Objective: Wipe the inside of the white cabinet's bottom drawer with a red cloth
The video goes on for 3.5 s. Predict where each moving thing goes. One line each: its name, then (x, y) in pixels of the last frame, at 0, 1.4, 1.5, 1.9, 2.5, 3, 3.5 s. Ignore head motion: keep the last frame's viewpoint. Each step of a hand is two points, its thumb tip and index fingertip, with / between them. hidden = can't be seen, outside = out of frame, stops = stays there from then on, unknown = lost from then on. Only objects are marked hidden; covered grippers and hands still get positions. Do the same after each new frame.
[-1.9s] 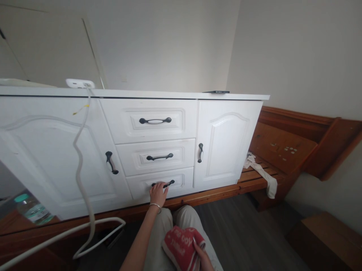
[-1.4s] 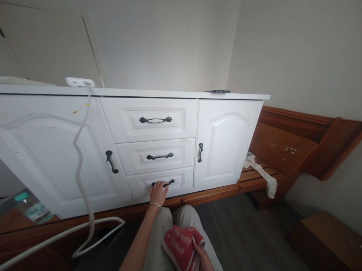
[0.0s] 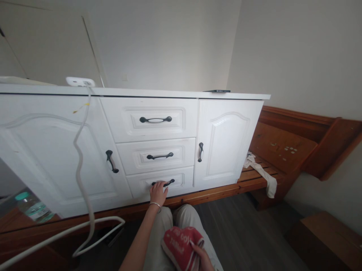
red cloth with white lettering: (182, 246) (181, 246) (181, 246) (181, 247) (182, 247) (181, 246) outside
white drawer with black handle: (162, 183) (162, 182) (162, 182) (162, 183) (162, 183) (160, 195) (161, 214)
left hand: (166, 188)/(167, 184) (166, 188)/(167, 184) (166, 188)/(167, 184) (166, 189)/(167, 184) (166, 189)/(167, 185) (165, 208)/(168, 202) (162, 249)/(166, 234)
right hand: (193, 244)/(188, 242) (193, 243)/(189, 242) (193, 243)/(188, 242) (193, 243)/(188, 243) (194, 241)/(186, 239) (192, 243)/(186, 239) outside/(171, 260)

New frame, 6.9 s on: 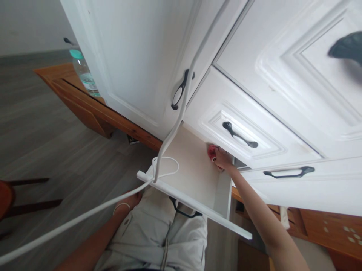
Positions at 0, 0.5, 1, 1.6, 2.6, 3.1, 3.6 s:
red cloth with white lettering: (212, 152) (209, 191) (180, 137) (165, 173) (233, 180) (233, 224) hidden
left hand: (141, 192)/(140, 195) (141, 193)/(139, 196) (140, 192)/(139, 195) (140, 192)/(138, 197) (140, 193)/(139, 197) (138, 189)/(139, 191) (185, 210)/(185, 207)
right hand: (217, 158)/(214, 151) (211, 191)/(206, 188) (181, 132)/(182, 128) (169, 183)/(164, 172) (240, 181)/(239, 173) (239, 222)/(238, 219) unknown

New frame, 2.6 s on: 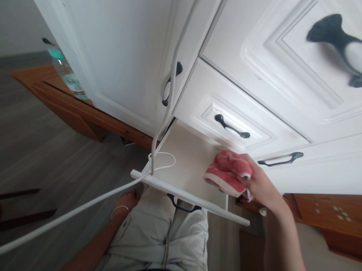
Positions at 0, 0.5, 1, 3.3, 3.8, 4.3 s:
red cloth with white lettering: (228, 172) (232, 214) hidden (205, 200) (209, 203) (214, 218)
white drawer with black handle: (188, 179) (188, 179) (189, 180) (197, 148) stops
left hand: (138, 194)/(137, 199) (135, 191)/(136, 193) (183, 206)/(183, 204) unknown
right hand: (235, 172)/(233, 164) (238, 212)/(237, 210) unknown

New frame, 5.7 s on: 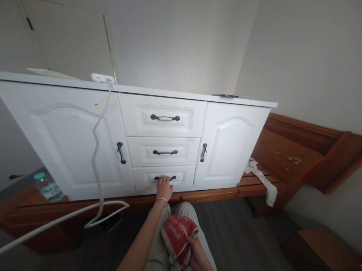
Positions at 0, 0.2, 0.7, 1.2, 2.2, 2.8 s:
red cloth with white lettering: (179, 237) (179, 237) (179, 237) (182, 253) (168, 177) (150, 177)
white drawer with black handle: (165, 178) (165, 178) (163, 186) (161, 208) (161, 204) (161, 204)
left hand: (170, 185)/(171, 179) (170, 185)/(171, 180) (169, 196)/(171, 193) (165, 236)/(170, 224) (134, 262)/outside (131, 266)/outside
right hand: (187, 234)/(185, 229) (187, 234)/(185, 228) (186, 236)/(184, 228) (189, 258)/(185, 240) (169, 177)/(165, 174) (150, 182)/(143, 179)

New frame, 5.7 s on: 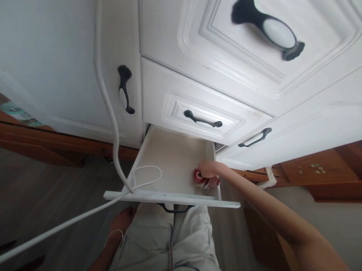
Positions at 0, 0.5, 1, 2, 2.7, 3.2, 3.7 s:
red cloth with white lettering: (204, 178) (183, 149) (187, 161) (197, 190) (163, 134) (200, 144) (205, 188)
right hand: (203, 175)/(203, 177) (191, 149)/(185, 146) unknown

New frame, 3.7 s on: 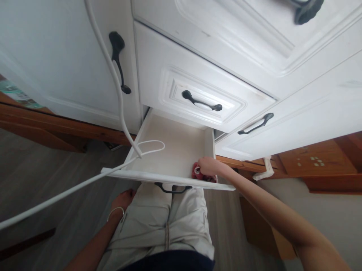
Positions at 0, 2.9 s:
white drawer with black handle: (174, 162) (183, 133)
left hand: (135, 192)/(134, 199) (186, 133)/(183, 137)
right hand: (203, 169)/(202, 171) (201, 179)/(199, 173)

